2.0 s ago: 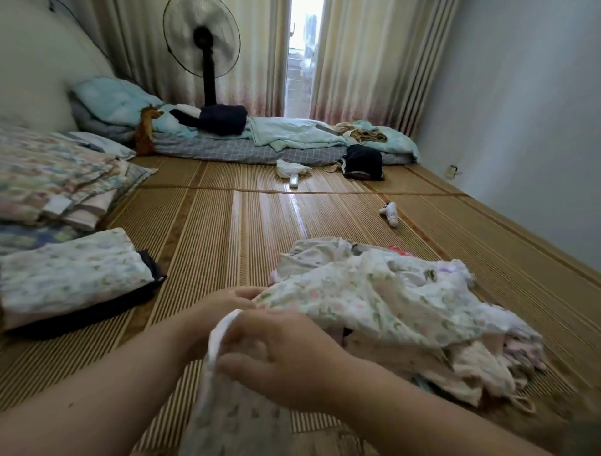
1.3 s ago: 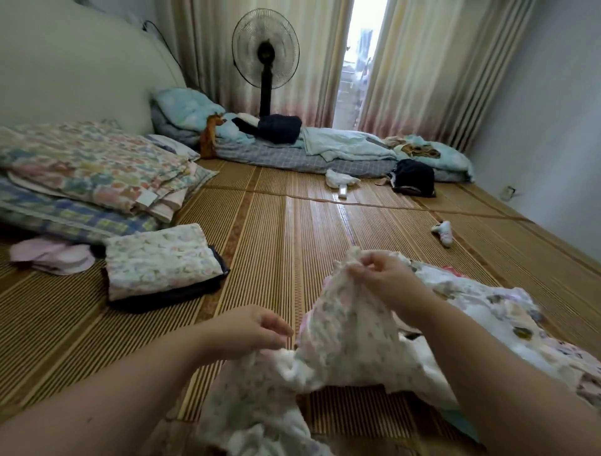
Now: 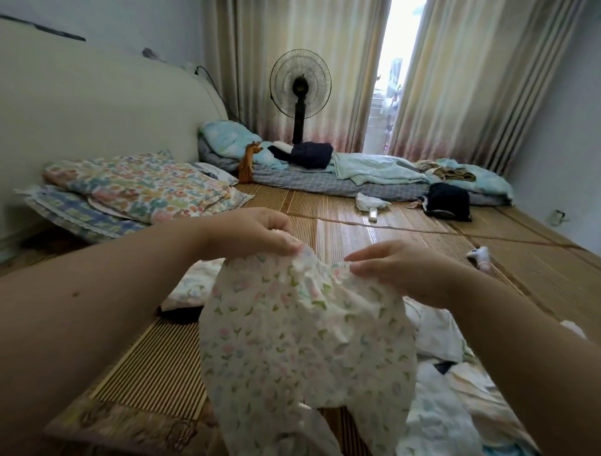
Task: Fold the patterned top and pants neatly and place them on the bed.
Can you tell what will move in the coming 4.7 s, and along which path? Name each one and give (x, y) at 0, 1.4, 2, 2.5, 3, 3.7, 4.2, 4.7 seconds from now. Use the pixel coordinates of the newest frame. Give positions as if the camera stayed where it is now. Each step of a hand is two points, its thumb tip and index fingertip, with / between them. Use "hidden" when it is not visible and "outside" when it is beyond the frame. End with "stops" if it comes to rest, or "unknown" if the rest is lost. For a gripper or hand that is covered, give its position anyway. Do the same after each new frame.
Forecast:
white floral-print pants: (308, 343) (316, 314) (285, 268) (321, 291) (250, 370) (227, 355) (232, 367) (228, 380)
left hand: (304, 245)/(286, 250) (305, 184)/(323, 162) (241, 102)/(276, 64) (183, 273)/(188, 248) (117, 342)/(102, 309) (336, 386)/(333, 300) (301, 306)/(317, 317) (256, 255)/(276, 255)
right hand: (348, 276)/(340, 269) (323, 272)/(312, 256) (313, 290)/(279, 282) (306, 273)/(306, 267) (278, 333)/(284, 318) (352, 314)/(351, 324) (345, 411)/(360, 397) (358, 377)/(346, 372)

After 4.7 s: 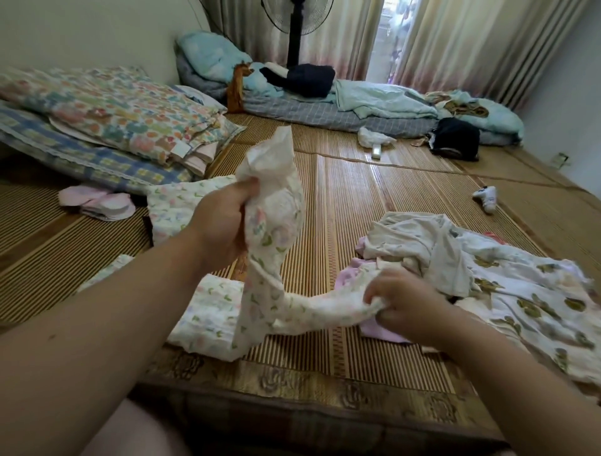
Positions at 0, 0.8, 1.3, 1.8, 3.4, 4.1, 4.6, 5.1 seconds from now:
white floral-print pants: (235, 315) (268, 319) (263, 319) (284, 330) (269, 333) (236, 327) (239, 330) (271, 330)
left hand: (261, 181)/(284, 181) (278, 179)/(301, 179) (420, 334)/(408, 297) (204, 253)/(192, 243) (138, 285)/(116, 301) (150, 278)/(145, 294) (149, 274)/(147, 291) (217, 312)/(221, 316)
right hand: (371, 312)/(359, 306) (395, 286)/(399, 285) (437, 287)/(395, 311) (406, 305)/(401, 311) (397, 325)/(420, 337) (288, 290)/(285, 291) (315, 337)/(325, 336) (303, 273)/(299, 270)

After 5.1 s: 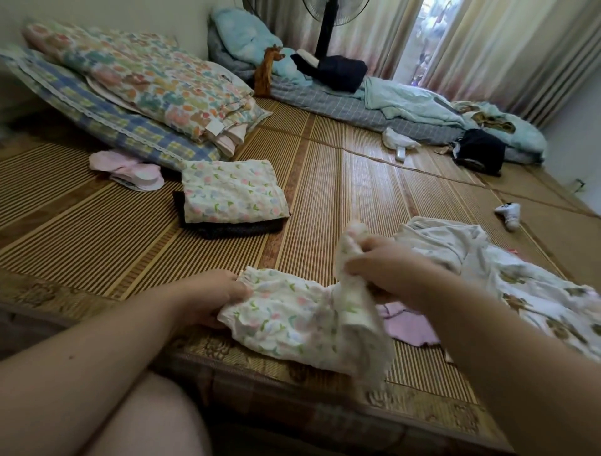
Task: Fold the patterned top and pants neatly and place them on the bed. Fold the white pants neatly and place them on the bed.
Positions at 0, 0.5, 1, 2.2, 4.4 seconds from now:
white floral-print pants: (305, 320) (288, 325) (291, 321) (227, 185) (269, 161)
plain white pants: (446, 243) (446, 243) (446, 243) (446, 243) (345, 245)
left hand: (249, 296)/(251, 300) (273, 298)/(251, 284) (258, 299)/(277, 282) (225, 212)/(194, 175) (270, 22)/(284, 49)
right hand: (346, 268)/(343, 263) (305, 288)/(300, 274) (315, 328)/(320, 308) (237, 211)/(244, 176) (388, 222)/(379, 241)

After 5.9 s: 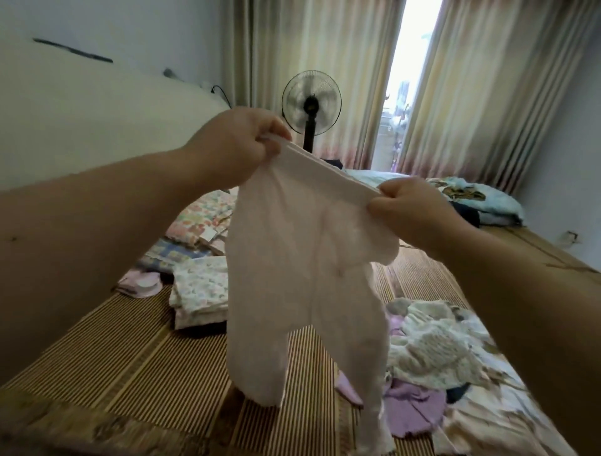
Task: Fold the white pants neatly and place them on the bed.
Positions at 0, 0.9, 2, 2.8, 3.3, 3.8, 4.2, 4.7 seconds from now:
plain white pants: (308, 259) (322, 284) (328, 308) (264, 402) (290, 414) (278, 415) (301, 415) (262, 417)
left hand: (275, 139)/(290, 135) (356, 164)/(349, 140) (219, 226)/(224, 205) (159, 364)/(157, 337) (196, 373)/(198, 342) (195, 379)/(195, 351) (225, 385)/(225, 354) (230, 378)/(217, 355)
right hand: (372, 204)/(374, 219) (337, 173)/(339, 131) (357, 325)/(351, 311) (376, 432)/(398, 443) (391, 366)/(396, 365) (342, 423)/(358, 432) (362, 380)/(365, 380) (274, 378)/(287, 368)

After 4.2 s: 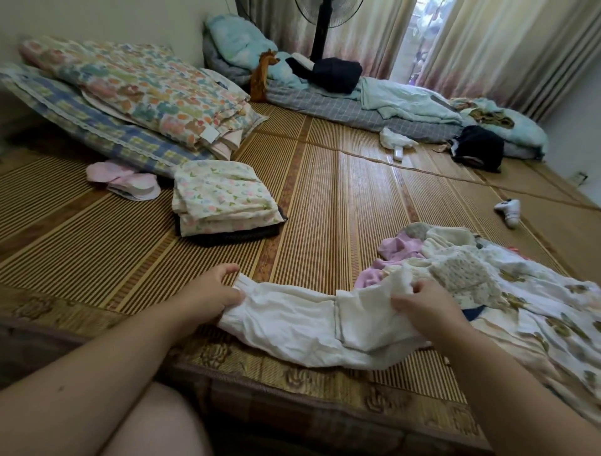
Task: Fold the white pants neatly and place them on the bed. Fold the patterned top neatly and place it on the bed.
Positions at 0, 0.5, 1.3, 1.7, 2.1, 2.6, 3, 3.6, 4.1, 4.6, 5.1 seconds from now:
plain white pants: (319, 324) (279, 324) (265, 219) (224, 183) (238, 190) stops
cream dotted top: (460, 271) (460, 271) (460, 271) (460, 271) (460, 271) (460, 271) (457, 272) (399, 229) (340, 252) (376, 344) (371, 333)
left hand: (243, 294)/(240, 264) (249, 288)/(231, 265) (219, 185)/(213, 179) (205, 170)/(177, 148) (227, 190)/(208, 157) (426, 312)/(421, 263) (444, 269)/(439, 264) (409, 87)/(447, 92) (280, 165)/(291, 173) (394, 331)/(385, 338) (366, 303)/(366, 299)
right hand: (389, 298)/(392, 298) (294, 291)/(306, 281) (307, 190)/(307, 201) (251, 166)/(257, 153) (249, 181)/(260, 160) (452, 299)/(464, 264) (508, 332)/(519, 307) (445, 237)/(439, 247) (425, 227)/(413, 230) (437, 322)/(424, 322) (436, 300)/(442, 297)

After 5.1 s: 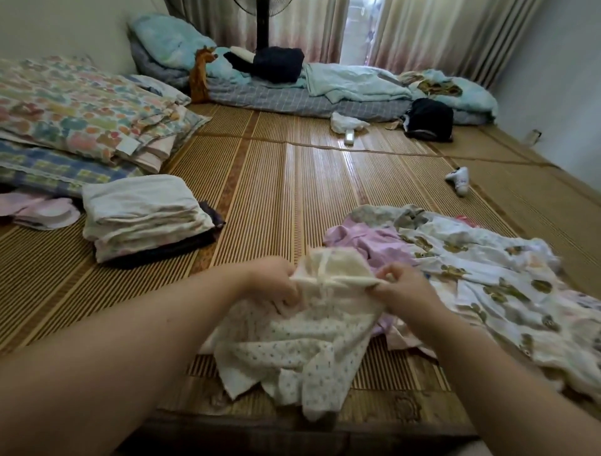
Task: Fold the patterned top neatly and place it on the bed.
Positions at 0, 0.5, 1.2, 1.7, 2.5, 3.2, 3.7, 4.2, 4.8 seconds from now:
cream dotted top: (305, 334) (300, 269) (269, 298) (292, 263) (275, 324) (272, 335) (273, 335) (260, 274) (256, 311)
left hand: (296, 303)/(298, 298) (262, 187)/(262, 194) (271, 249)/(255, 230) (194, 134)/(200, 164) (223, 217)/(220, 213) (210, 253)/(207, 258) (244, 266)/(230, 272) (209, 214)/(204, 205) (189, 334)/(211, 314)
right hand: (369, 287)/(373, 284) (379, 212)/(378, 184) (302, 197)/(313, 210) (383, 177)/(395, 175) (320, 215)/(333, 218) (335, 255)/(343, 262) (308, 273)/(312, 274) (312, 221)/(314, 216) (283, 336)/(292, 337)

